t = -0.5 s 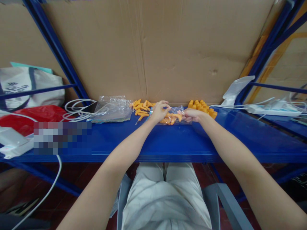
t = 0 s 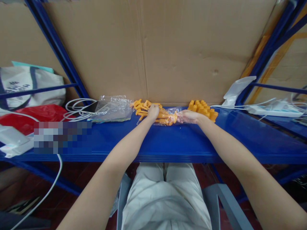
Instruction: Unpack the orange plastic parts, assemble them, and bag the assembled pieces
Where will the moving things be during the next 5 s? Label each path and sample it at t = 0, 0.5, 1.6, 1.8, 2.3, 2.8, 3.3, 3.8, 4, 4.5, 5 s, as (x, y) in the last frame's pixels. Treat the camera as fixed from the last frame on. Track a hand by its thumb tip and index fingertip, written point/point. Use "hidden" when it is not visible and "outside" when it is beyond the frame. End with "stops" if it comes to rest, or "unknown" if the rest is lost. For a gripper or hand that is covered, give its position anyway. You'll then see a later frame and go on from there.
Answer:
clear plastic bag of orange parts: (168, 117) (170, 118) (171, 123) stops
right hand: (174, 113)/(177, 120) (175, 116)/(177, 119) (183, 108)/(183, 110) (185, 106)/(187, 108) (177, 111)/(182, 115) (180, 108)/(181, 109) (181, 113)/(181, 113) stops

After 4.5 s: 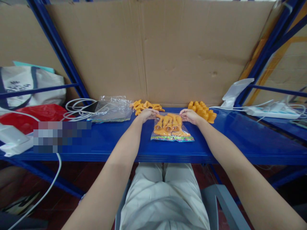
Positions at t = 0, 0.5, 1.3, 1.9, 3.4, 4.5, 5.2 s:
left hand: (155, 115)/(158, 112) (158, 116)/(159, 115) (158, 115)/(160, 119) unknown
right hand: (179, 116)/(180, 113) (181, 116)/(179, 115) (181, 112)/(180, 116) (176, 113)/(172, 110) (171, 114)/(168, 114) (168, 114)/(174, 119) (170, 113)/(167, 116)

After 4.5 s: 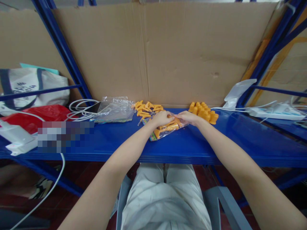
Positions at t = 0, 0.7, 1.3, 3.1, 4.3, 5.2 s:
clear plastic bag of orange parts: (168, 127) (169, 126) (169, 125) (240, 117) (239, 115) (241, 116)
left hand: (173, 117)/(172, 117) (172, 114)/(173, 117) (168, 111)/(170, 114) (167, 109)/(169, 105) unknown
right hand: (170, 115)/(175, 119) (171, 114)/(169, 117) (170, 116)/(170, 115) (225, 109)/(242, 106) (203, 108)/(203, 108) (234, 111)/(241, 112)

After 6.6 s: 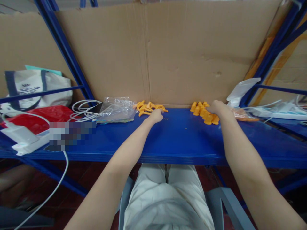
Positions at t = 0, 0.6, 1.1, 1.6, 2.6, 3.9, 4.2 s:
orange T-handle corkscrew: (160, 118) (159, 118) (159, 115) (159, 110) (165, 112) stops
orange plastic cone sleeve: hidden hidden (192, 118) (184, 116) (181, 113) stops
left hand: (160, 115)/(163, 113) (155, 119)/(156, 115) (155, 115)/(155, 112) (155, 110)/(156, 108) (160, 114)/(164, 112) (166, 116)/(168, 111) (165, 115)/(167, 111)
right hand: (206, 108)/(209, 107) (201, 114)/(205, 115) (191, 114)/(191, 114) (183, 117)/(184, 117) (182, 114)/(179, 113) (179, 116)/(176, 112) (179, 114)/(178, 109)

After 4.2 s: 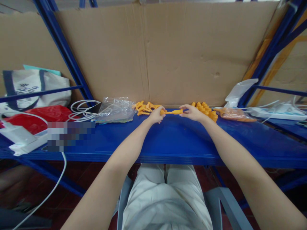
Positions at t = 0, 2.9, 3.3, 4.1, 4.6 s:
right hand: (178, 115)/(177, 109) (176, 112)/(178, 111) (176, 107)/(180, 116) stops

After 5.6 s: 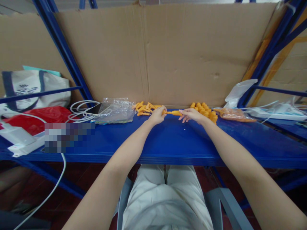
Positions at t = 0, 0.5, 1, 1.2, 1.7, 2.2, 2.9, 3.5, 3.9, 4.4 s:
orange T-handle corkscrew: (166, 112) (167, 112) (179, 106) (180, 109) stops
orange plastic cone sleeve: (177, 113) (179, 111) (188, 107) (186, 110) (185, 114) stops
left hand: (164, 115)/(166, 113) (164, 115)/(167, 106) (156, 117)/(156, 112) (157, 117)/(157, 113) (157, 117)/(159, 114) (157, 117)/(160, 113) (154, 115)/(157, 114) (156, 107)/(161, 106) (158, 107)/(162, 105) (164, 118)/(168, 111)
right hand: (177, 110)/(178, 116) (180, 108)/(181, 114) (185, 108)/(189, 106) (184, 111)/(187, 108) (183, 115)/(187, 111) (184, 113)/(187, 112) (184, 113)/(186, 112) (184, 113)/(186, 112) (184, 114)/(186, 113) (189, 114)/(186, 114)

